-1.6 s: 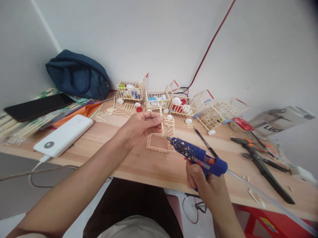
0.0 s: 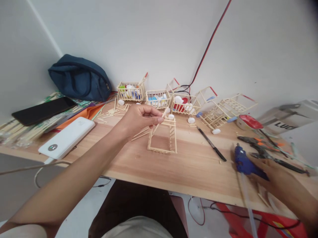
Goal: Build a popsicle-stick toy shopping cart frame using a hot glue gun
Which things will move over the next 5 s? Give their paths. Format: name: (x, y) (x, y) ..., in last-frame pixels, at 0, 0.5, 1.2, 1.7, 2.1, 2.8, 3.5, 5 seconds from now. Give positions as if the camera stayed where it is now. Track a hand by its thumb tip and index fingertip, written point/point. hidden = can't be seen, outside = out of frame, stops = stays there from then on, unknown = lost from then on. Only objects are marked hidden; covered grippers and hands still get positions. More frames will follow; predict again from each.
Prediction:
thin wooden stick: (160, 122) hidden hidden hidden hidden hidden (161, 129) (159, 128)
left hand: (167, 121)/(163, 118) (167, 129)/(165, 133) (168, 130)/(164, 135) (169, 128)/(163, 134) (168, 128)/(163, 134) (169, 128)/(163, 135) (144, 116)/(147, 118) (153, 138)/(151, 140)

